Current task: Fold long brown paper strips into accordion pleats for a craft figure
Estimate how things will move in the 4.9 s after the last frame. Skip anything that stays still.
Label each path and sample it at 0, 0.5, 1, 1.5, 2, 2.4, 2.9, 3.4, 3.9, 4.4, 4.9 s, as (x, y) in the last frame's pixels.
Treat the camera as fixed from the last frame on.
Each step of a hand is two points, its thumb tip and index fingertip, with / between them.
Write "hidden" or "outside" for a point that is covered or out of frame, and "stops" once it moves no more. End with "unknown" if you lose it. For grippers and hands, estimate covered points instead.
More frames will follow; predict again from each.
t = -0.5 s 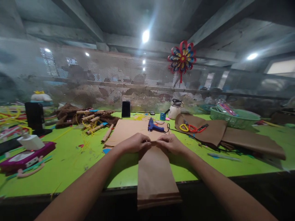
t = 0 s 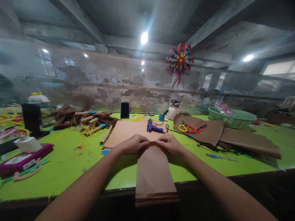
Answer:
long brown paper strip stack: (154, 172) (151, 169) (148, 169) (150, 169) (145, 170) (147, 172) (151, 167) (148, 166) (152, 164) (178, 170) (149, 171)
left hand: (151, 144)/(149, 150) (149, 142)/(146, 147) (147, 142)/(142, 147) (149, 144)/(145, 149) (151, 142)/(142, 146) (148, 141)/(143, 146) (146, 140)/(144, 145) (144, 140)/(140, 144) (140, 139)/(138, 141) (151, 148)/(154, 149) (147, 143)/(147, 146)
right hand: (157, 143)/(157, 147) (153, 144)/(152, 145) (148, 143)/(147, 145) (149, 143)/(149, 146) (149, 141)/(152, 145) (152, 141)/(154, 145) (151, 139)/(153, 144) (153, 139)/(158, 144) (159, 130)/(161, 136) (157, 143)/(153, 141) (151, 144)/(150, 146)

